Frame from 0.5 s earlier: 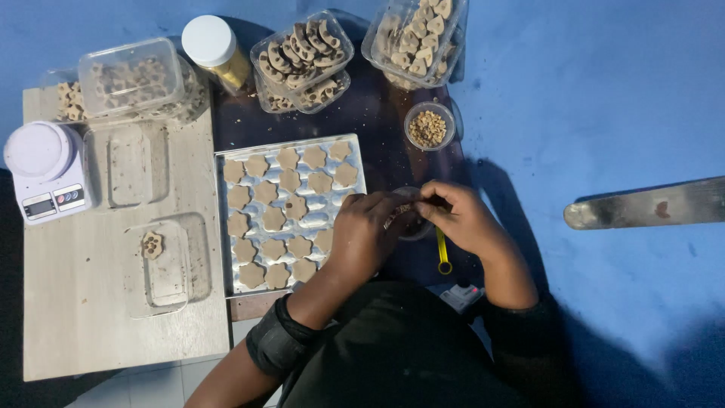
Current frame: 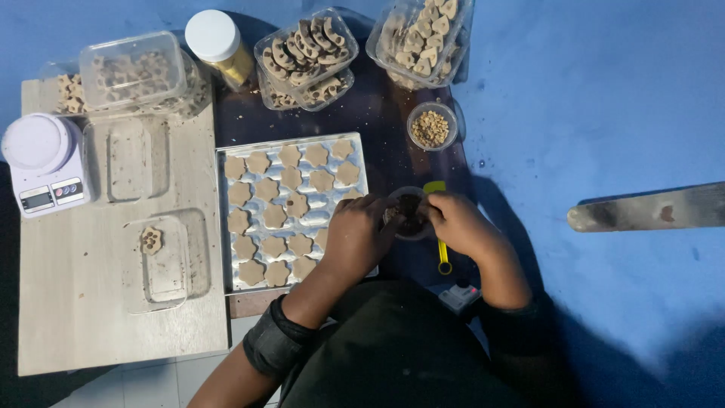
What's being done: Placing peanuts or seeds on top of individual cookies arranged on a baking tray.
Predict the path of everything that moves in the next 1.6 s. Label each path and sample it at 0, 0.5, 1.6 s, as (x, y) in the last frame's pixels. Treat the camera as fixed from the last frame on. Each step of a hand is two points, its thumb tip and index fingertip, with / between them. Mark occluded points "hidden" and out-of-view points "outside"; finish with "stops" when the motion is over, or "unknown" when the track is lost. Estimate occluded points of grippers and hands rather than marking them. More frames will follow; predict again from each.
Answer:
left hand: (398, 221)/(394, 204) (395, 218)/(393, 207) (312, 208)/(311, 197)
right hand: (429, 214)/(428, 211) (426, 215)/(420, 209) (363, 199)/(359, 194)

